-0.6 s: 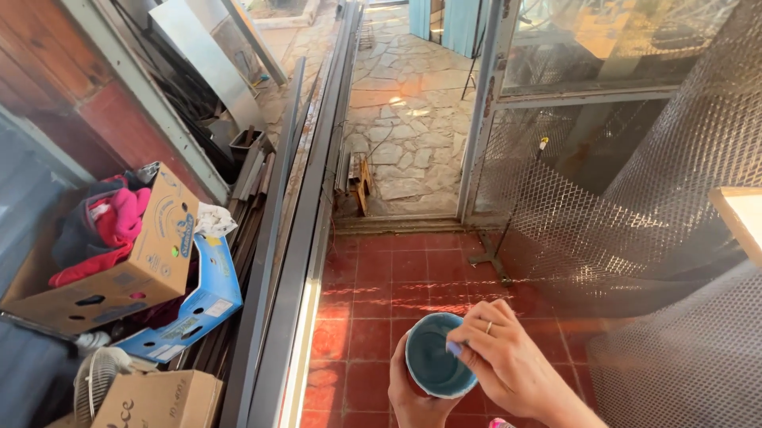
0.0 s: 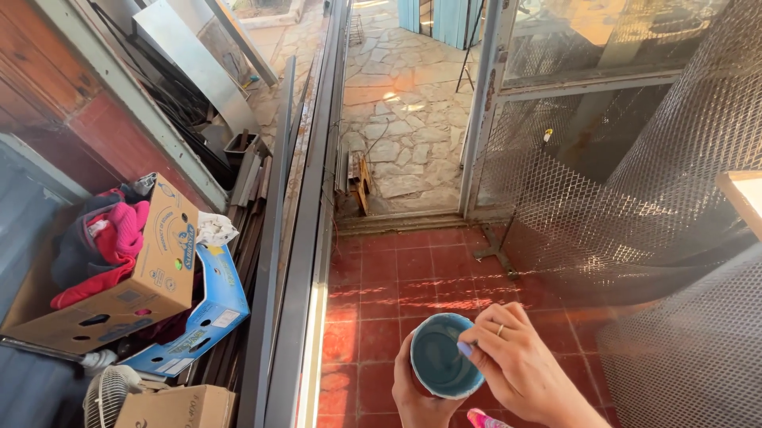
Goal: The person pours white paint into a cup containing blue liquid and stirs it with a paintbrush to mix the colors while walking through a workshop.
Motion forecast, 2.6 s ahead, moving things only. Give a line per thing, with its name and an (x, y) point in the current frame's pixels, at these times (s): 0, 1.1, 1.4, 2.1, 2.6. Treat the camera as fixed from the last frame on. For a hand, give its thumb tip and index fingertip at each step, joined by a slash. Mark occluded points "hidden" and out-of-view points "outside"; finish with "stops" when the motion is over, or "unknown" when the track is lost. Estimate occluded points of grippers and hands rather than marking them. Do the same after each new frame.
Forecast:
cup of blue paint: (446, 357) (437, 362) (433, 366) (481, 383) outside
thin paintbrush: (466, 350) (448, 357) (444, 361) (509, 371) outside
left hand: (477, 375)/(415, 333) (468, 380)/(409, 336) (462, 388)/(403, 341) (503, 419)/(450, 347) outside/(673, 386)
right hand: (462, 347)/(460, 344) (444, 354)/(441, 355) (441, 363)/(437, 364) (536, 374)/(521, 331) outside

